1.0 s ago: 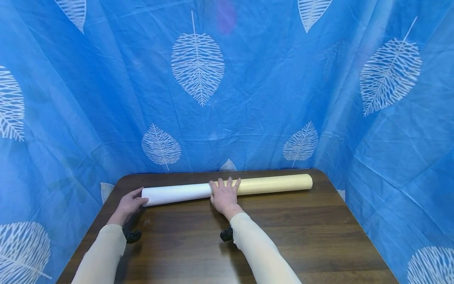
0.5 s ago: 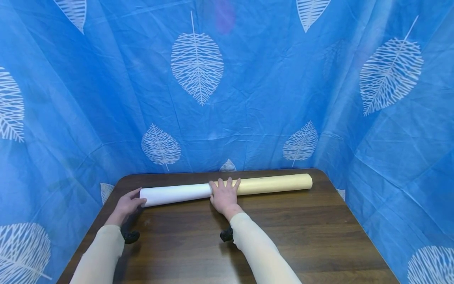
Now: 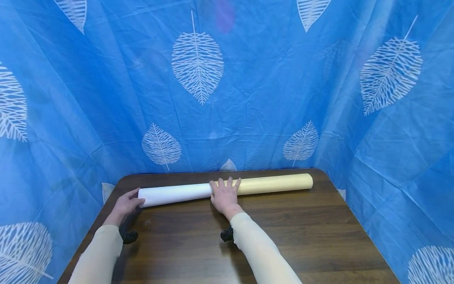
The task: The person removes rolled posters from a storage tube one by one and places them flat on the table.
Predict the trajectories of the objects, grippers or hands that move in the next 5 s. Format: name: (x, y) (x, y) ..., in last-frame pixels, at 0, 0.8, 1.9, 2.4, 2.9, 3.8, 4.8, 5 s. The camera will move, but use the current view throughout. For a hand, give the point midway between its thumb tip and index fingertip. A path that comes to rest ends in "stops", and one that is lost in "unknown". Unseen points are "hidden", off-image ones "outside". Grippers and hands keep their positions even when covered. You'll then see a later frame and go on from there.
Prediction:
tan cardboard storage tube: (263, 185) (263, 176) hidden hidden hidden (263, 176) stops

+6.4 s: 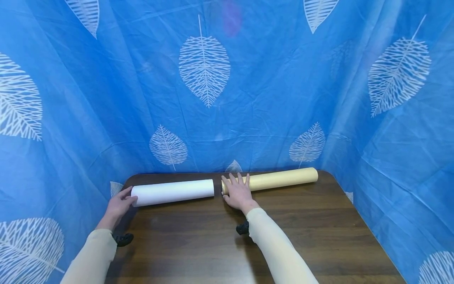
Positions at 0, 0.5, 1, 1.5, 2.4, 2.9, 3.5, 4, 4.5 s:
group photo poster with white back: (173, 192) (174, 192) (172, 190) (167, 177) (191, 173) (202, 176) (197, 186) (197, 194) (212, 202)
tan cardboard storage tube: (270, 181) (272, 183) (274, 185) (262, 186) stops
left hand: (132, 192) (132, 193) (132, 191) (133, 180) (151, 180) (156, 173) (169, 170) (184, 178) (197, 186)

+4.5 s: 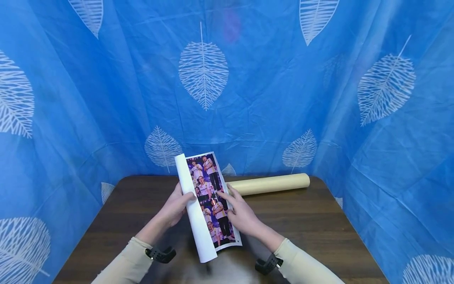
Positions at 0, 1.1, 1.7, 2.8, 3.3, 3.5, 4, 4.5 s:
group photo poster with white back: (206, 204) (223, 203) (252, 217) (275, 239) stops
left hand: (193, 187) (196, 187) (225, 200) (251, 230) stops
right hand: (224, 203) (249, 199) (276, 214) (298, 235) (295, 226) stops

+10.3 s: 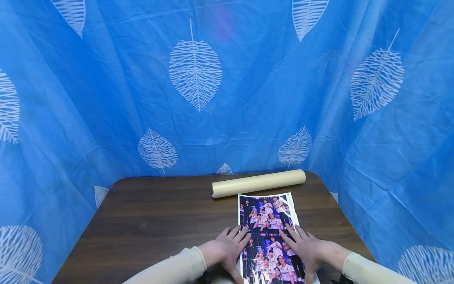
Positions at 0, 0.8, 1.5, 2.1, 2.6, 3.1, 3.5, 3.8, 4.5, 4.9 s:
right hand: (292, 258) (291, 258) (292, 257) (293, 254) (290, 232) (287, 219) stops

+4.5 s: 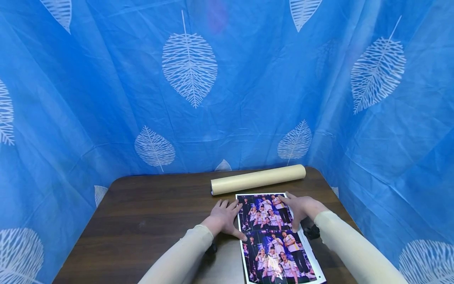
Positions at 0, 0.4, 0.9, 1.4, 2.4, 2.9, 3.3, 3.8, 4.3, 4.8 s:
group photo poster with white back: (272, 233) (273, 233) (272, 233) (277, 232) (302, 229) (305, 228) (307, 227) (309, 228) (310, 227) (313, 229)
left hand: (246, 222) (247, 224) (247, 236) (253, 244) (281, 239) (283, 238) (285, 239) (288, 239) (291, 237) (287, 224)
right hand: (288, 214) (289, 216) (288, 228) (293, 233) (319, 228) (322, 229) (323, 228) (326, 229) (327, 228) (319, 210)

